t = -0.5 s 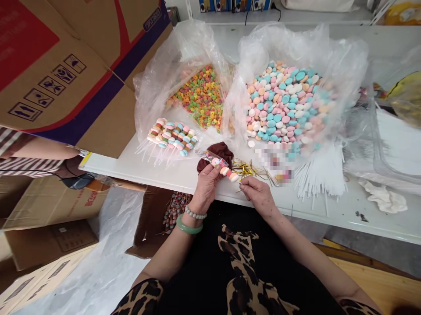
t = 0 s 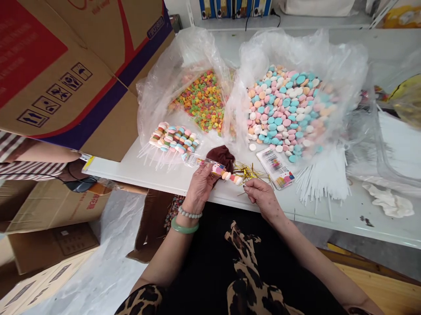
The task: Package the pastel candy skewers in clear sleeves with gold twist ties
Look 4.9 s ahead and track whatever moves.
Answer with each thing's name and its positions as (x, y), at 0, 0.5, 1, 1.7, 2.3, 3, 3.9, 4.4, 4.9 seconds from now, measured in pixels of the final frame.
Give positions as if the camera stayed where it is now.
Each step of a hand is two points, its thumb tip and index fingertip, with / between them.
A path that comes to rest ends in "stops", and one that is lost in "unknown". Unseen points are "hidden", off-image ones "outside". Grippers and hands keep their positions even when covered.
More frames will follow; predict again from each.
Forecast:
pastel candy skewer: (224, 174) (225, 174) (224, 175) (223, 174) (224, 174) (219, 174) (224, 175) (219, 167) (222, 169)
clear printed sleeve: (204, 164) (207, 162) (209, 165) (217, 167) (216, 168) (214, 170) (222, 172) (217, 166) (221, 167)
left hand: (212, 163)/(213, 165) (215, 164)/(215, 166) (221, 169)/(222, 171) (224, 172)/(227, 170) (218, 162)/(221, 161) (210, 162)/(216, 160) (222, 164)/(225, 163) (230, 170)/(225, 164) (239, 180)/(239, 176)
right hand: (246, 188)/(247, 192) (246, 189)/(243, 194) (245, 190)/(240, 192) (236, 195)/(239, 194) (239, 188)/(243, 193) (233, 189)/(235, 192) (233, 188)/(237, 192) (238, 187)/(237, 181) (239, 184)/(230, 181)

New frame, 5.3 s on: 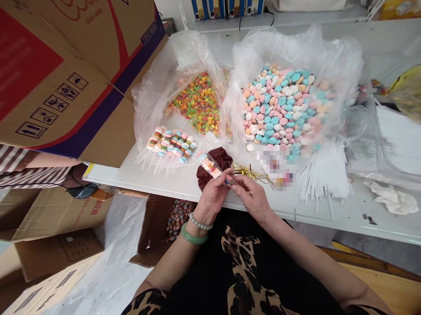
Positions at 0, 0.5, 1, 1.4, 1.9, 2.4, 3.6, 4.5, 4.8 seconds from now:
pastel candy skewer: (212, 168) (215, 167) (218, 171) (238, 169) (224, 160) (225, 161) (254, 162) (236, 177) (230, 182)
clear printed sleeve: (211, 167) (214, 166) (218, 170) (238, 168) (225, 159) (226, 160) (255, 161) (236, 177) (230, 183)
gold twist tie: hidden hidden hidden hidden hidden (260, 176) (237, 173) hidden hidden
left hand: (227, 173)/(228, 178) (225, 175)/(227, 186) (237, 179)/(241, 174) (243, 186)/(242, 198) (220, 173)/(219, 180) (222, 172)/(219, 177) (252, 181)/(244, 186) (232, 165)/(239, 161) (220, 164)/(237, 182)
right hand: (232, 186)/(229, 183) (229, 189)/(230, 197) (232, 182)/(233, 188) (237, 179)/(235, 174) (262, 176)/(260, 175) (271, 180)/(266, 183) (242, 179)/(242, 182) unknown

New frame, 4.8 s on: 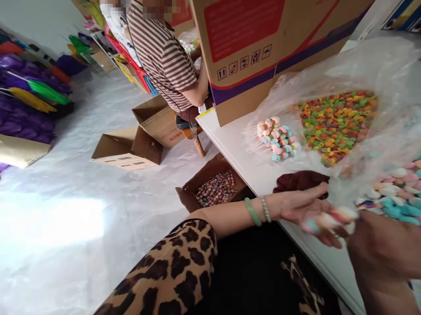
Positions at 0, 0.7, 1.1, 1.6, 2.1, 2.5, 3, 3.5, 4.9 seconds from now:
clear printed sleeve: (383, 247) (383, 247) (383, 247) (383, 247) (413, 252) (338, 214) (260, 166) (268, 173) (268, 174)
left hand: (336, 197)/(340, 229) (232, 199)/(230, 200) (298, 190)/(292, 192) (354, 252)/(350, 257) (404, 272)/(379, 258) (359, 224)/(344, 224) (269, 167)/(264, 172) (271, 164)/(265, 167) (263, 159)/(260, 167)

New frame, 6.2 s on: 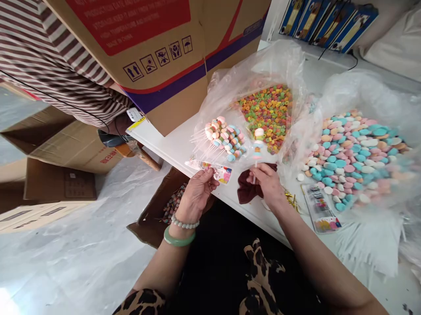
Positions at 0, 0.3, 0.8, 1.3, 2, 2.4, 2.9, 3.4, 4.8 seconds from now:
clear printed sleeve: (212, 171) (226, 166) (294, 196) (298, 198) (266, 176) (258, 174) (260, 171) (282, 190) (254, 171)
pastel candy skewer: (259, 145) (265, 189) (337, 193) (325, 191) (308, 195) (284, 197) (301, 195) (319, 177) (281, 197)
left hand: (213, 168)/(212, 172) (230, 165)/(226, 169) (302, 198)/(290, 195) (310, 206)/(295, 204) (271, 175)/(272, 179) (260, 172)/(265, 180) (267, 171)/(265, 176) (282, 186)/(281, 189) (256, 170)/(260, 174)
right hand: (250, 170)/(252, 174) (288, 211)/(284, 218) (319, 216)/(316, 222) (313, 219)/(313, 226) (313, 224)/(312, 232) (298, 231)/(296, 237) (302, 226)/(302, 232) (310, 209)/(306, 208) (302, 226)/(298, 231)

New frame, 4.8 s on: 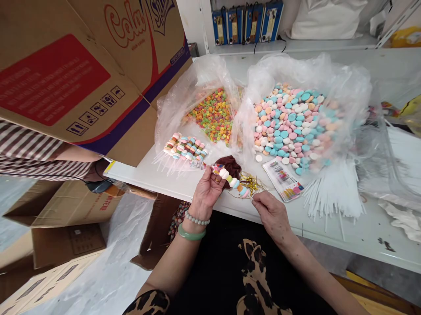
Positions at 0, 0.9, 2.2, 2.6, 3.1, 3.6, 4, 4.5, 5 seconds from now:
clear printed sleeve: (207, 168) (221, 171) (222, 170) (231, 173) (232, 173) (236, 173) (232, 177) stops
left hand: (210, 167)/(212, 169) (228, 177)/(230, 178) (229, 169)/(232, 169) (236, 172)/(238, 172) (233, 170)/(234, 169) (239, 174)/(240, 173) (228, 168)/(226, 169) (235, 174)/(233, 175) (236, 174)/(235, 176)
right hand: (255, 200)/(254, 205) (244, 202)/(246, 204) (248, 203)/(249, 203) (250, 195)/(248, 201) (248, 194)/(247, 198) stops

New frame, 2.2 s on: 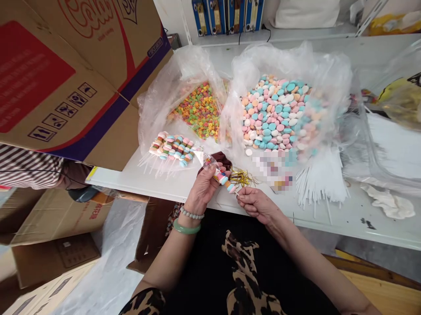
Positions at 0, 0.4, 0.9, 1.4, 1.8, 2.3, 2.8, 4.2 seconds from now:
clear printed sleeve: (211, 167) (220, 169) (222, 169) (226, 169) (222, 174) (222, 173) (224, 173) (223, 170)
left hand: (217, 166)/(221, 165) (225, 168)/(228, 168) (222, 166)/(223, 165) (228, 170)/(230, 168) (217, 165)/(216, 166) (225, 170)/(223, 171) (226, 170)/(226, 173) (242, 185)/(236, 179)
right hand: (239, 199)/(241, 198) (241, 190)/(240, 196) (240, 189)/(239, 193) (238, 185)/(238, 189) (238, 187)/(239, 192) (238, 187)/(239, 192) (238, 187)/(238, 191) (243, 186)/(237, 188)

